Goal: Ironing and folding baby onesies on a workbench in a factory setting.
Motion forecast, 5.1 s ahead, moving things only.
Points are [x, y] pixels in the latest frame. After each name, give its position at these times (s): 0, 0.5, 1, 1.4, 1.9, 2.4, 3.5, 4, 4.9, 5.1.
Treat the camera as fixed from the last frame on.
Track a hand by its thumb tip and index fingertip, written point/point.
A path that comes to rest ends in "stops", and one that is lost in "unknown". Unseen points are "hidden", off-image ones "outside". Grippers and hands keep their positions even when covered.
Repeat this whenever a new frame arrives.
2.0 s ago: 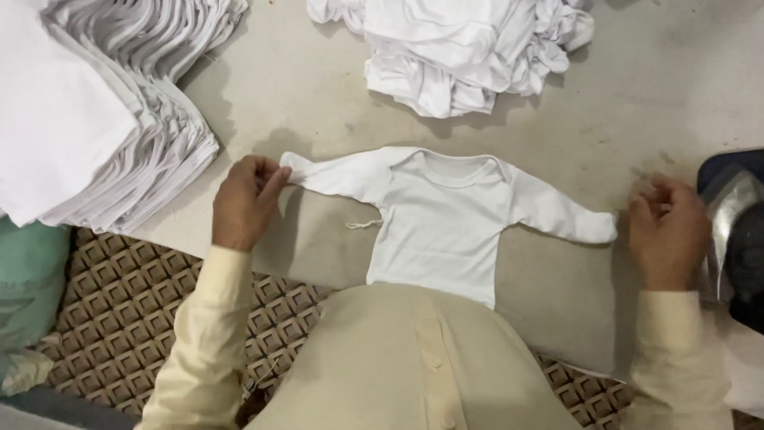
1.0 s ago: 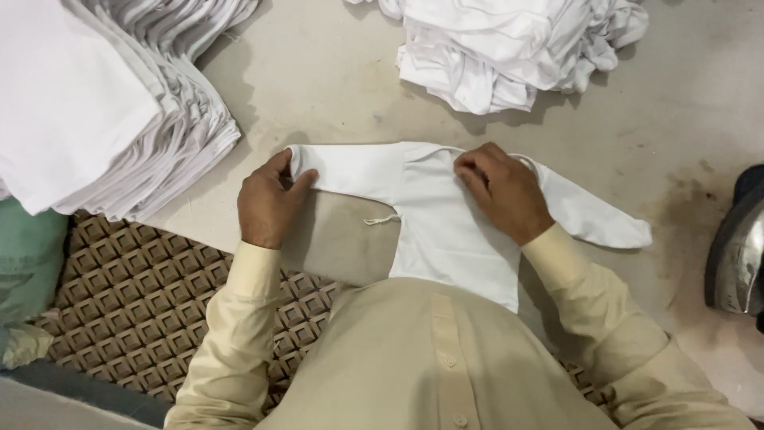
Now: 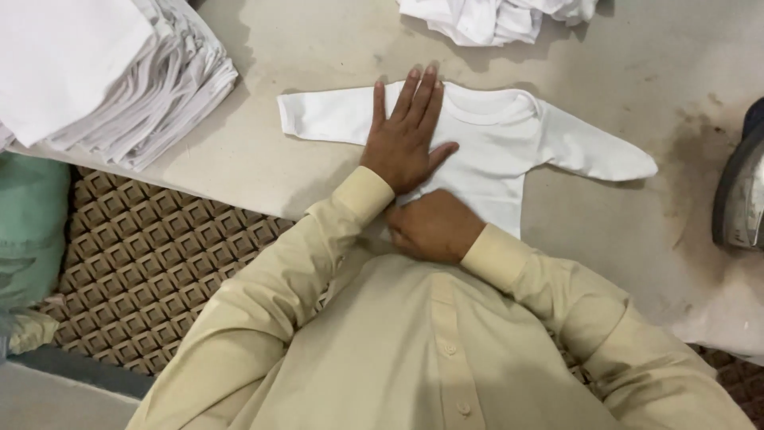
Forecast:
white long-sleeved baby shirt: [463, 161] [459, 169] [477, 169] [475, 167] [477, 165] [475, 164] [465, 164] [465, 164] [465, 172] [469, 173]
steam iron: [743, 191] [743, 191] [743, 191] [743, 191] [743, 191] [743, 191] outside [613, 159] [504, 116] [482, 117]
left hand: [458, 144]/[440, 82] [432, 255]/[438, 233] [508, 111]/[517, 97] [510, 102]/[512, 96] [517, 99]/[493, 110] [514, 87]/[507, 87] [556, 153]/[553, 91] [549, 162]/[543, 91] [305, 120]/[283, 106] [311, 118]/[280, 106]
right hand: [391, 230]/[406, 229] [498, 263]/[500, 271] [680, 134]/[717, 129] [649, 134]/[665, 123] [667, 138]/[686, 108] [661, 142]/[667, 123] outside [648, 144]/[645, 117] [512, 109]/[523, 61] [466, 109]/[477, 74]

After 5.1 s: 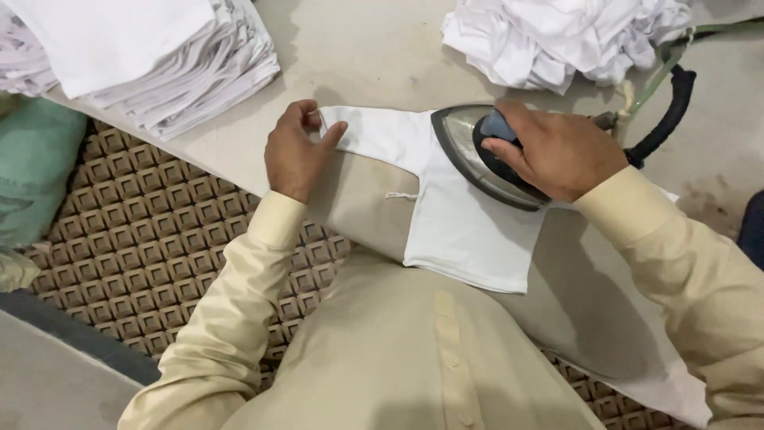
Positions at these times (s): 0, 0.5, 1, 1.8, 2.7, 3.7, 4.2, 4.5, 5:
white long-sleeved baby shirt: [480, 205] [480, 202] [476, 203] [476, 203] [476, 203] [409, 166] outside outside outside
steam iron: [501, 155] [482, 145] [381, 135] [463, 185] [541, 307] outside stops
left hand: [342, 124]/[314, 107] [324, 120]/[329, 104] [290, 132]/[282, 106] [311, 128]/[275, 105] [313, 130]/[278, 106] [181, 62]/[171, 60] outside outside [379, 185]/[387, 180]
right hand: [491, 147]/[507, 116] [480, 149]/[482, 113] [357, 134]/[356, 106] [444, 149]/[477, 137] [548, 301]/[550, 283] [542, 165]/[550, 143] outside outside [417, 326]/[441, 294]

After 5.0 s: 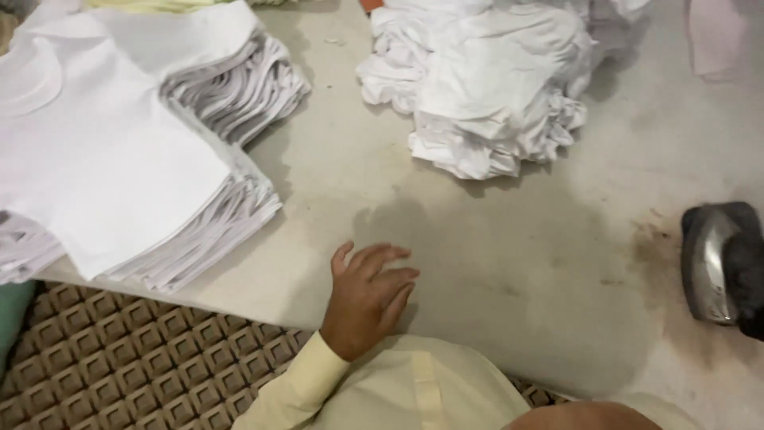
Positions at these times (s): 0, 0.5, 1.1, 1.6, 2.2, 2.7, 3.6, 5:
white long-sleeved baby shirt: [495, 78] [508, 71] [519, 250] [477, 243] [417, 269] [397, 280] [364, 343] [468, 325]
left hand: [408, 285]/[415, 279] [436, 117]/[434, 87] [488, 214]/[481, 163] [450, 283]/[462, 266] [377, 299]/[373, 299] [386, 312]/[377, 278] [304, 326]/[304, 313] [360, 314]/[380, 333]
right hand: [506, 416]/[509, 377] [508, 118]/[513, 108] [474, 218]/[472, 158] [583, 285]/[590, 276] [477, 296]/[470, 284] [415, 348]/[406, 321] [443, 359]/[446, 354] [610, 371]/[609, 391]

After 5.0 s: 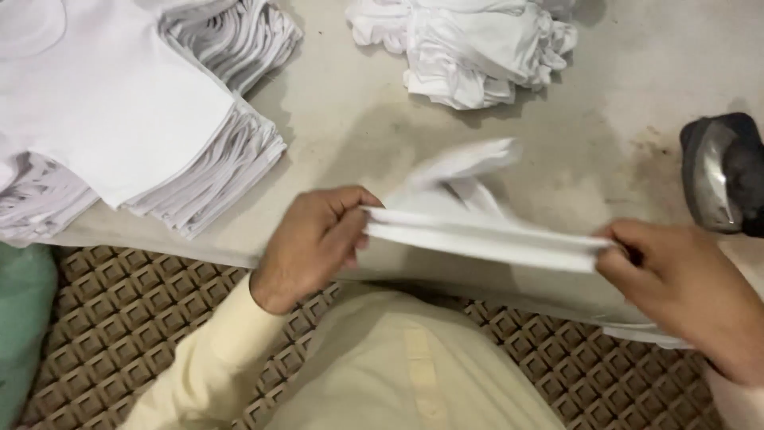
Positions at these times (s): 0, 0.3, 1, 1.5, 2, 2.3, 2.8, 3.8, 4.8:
white long-sleeved baby shirt: [466, 215] [507, 179] [499, 196] [496, 195] [487, 193] [489, 193] [483, 198] [488, 200] [494, 198]
left hand: [362, 208]/[383, 227] [410, 110]/[433, 101] [431, 190]/[434, 181] [357, 135]/[344, 151] [340, 146]/[333, 153] [369, 152]/[345, 144] [347, 178]/[314, 160] [482, 266]/[473, 220] [517, 138]/[509, 150]
right hand: [606, 254]/[607, 275] [678, 153]/[647, 136] [573, 216]/[566, 207] [616, 151]/[624, 135] [465, 145]/[454, 134] [467, 132]/[470, 134] [464, 158]/[450, 143] [528, 257]/[522, 238] [620, 159]/[631, 147]

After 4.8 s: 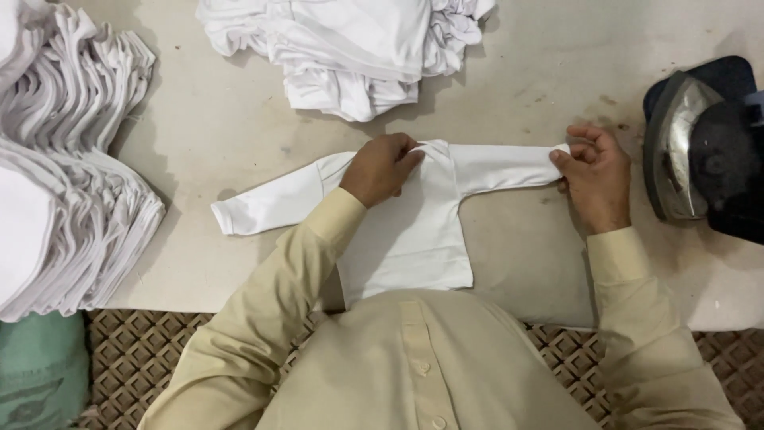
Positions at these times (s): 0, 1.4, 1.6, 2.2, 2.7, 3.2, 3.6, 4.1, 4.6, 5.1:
white long-sleeved baby shirt: [403, 221] [396, 216] [393, 220] [393, 220] [385, 224] [374, 235] [374, 235] [383, 229] [390, 226] [390, 226]
steam iron: [710, 155] [710, 155] [710, 155] [700, 160] [475, 178] [438, 158] [422, 162] [351, 179] [265, 215] [234, 243]
left hand: [417, 151]/[412, 165] [475, 188]/[449, 136] [475, 191]/[449, 135] [471, 193]/[447, 135] [470, 297]/[452, 271] [430, 266]/[435, 252] [371, 199]/[338, 155] [240, 221]/[222, 197] [206, 239]/[188, 217] [162, 258]/[155, 253]
right hand: [554, 152]/[568, 134] [558, 173]/[563, 138] [488, 179]/[518, 137] [717, 130]/[750, 116] [456, 172]/[467, 144] [407, 130]/[424, 103] [394, 133]/[413, 107] [320, 181]/[323, 149] [226, 238]/[224, 211] [188, 250]/[199, 221]

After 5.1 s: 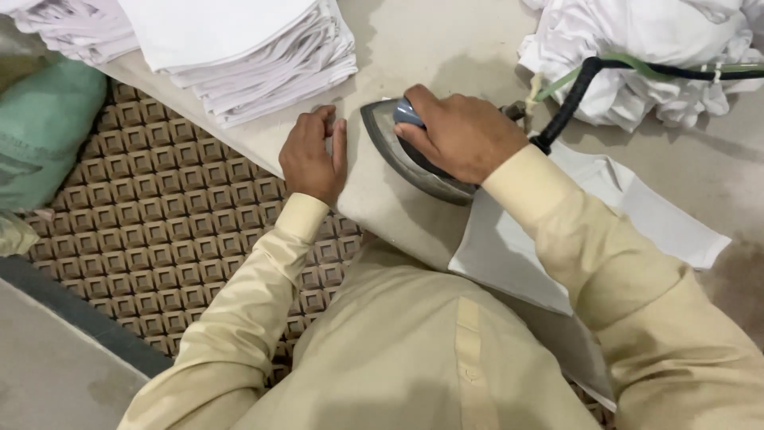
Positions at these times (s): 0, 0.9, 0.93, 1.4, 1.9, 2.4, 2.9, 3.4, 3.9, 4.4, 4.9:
white long-sleeved baby shirt: [519, 233] [519, 233] [519, 233] [519, 233] [519, 233] [519, 233] [544, 222] outside outside outside outside
steam iron: [427, 149] [505, 246] [507, 268] [612, 329] [629, 237] outside outside stops
left hand: [339, 120]/[332, 112] [349, 126]/[339, 114] [353, 127]/[344, 115] [528, 264]/[534, 208] [527, 259]/[530, 208] [524, 249]/[529, 205] [392, 83]/[382, 87] outside outside [386, 171]/[392, 165] [429, 220]/[436, 211]
right hand: [403, 129]/[416, 110] [485, 250]/[497, 219] [490, 268]/[499, 235] [615, 309]/[624, 289] [649, 182]/[656, 187] outside [629, 203]/[640, 168] outside outside [671, 58]/[665, 54] [705, 16]/[721, 6]

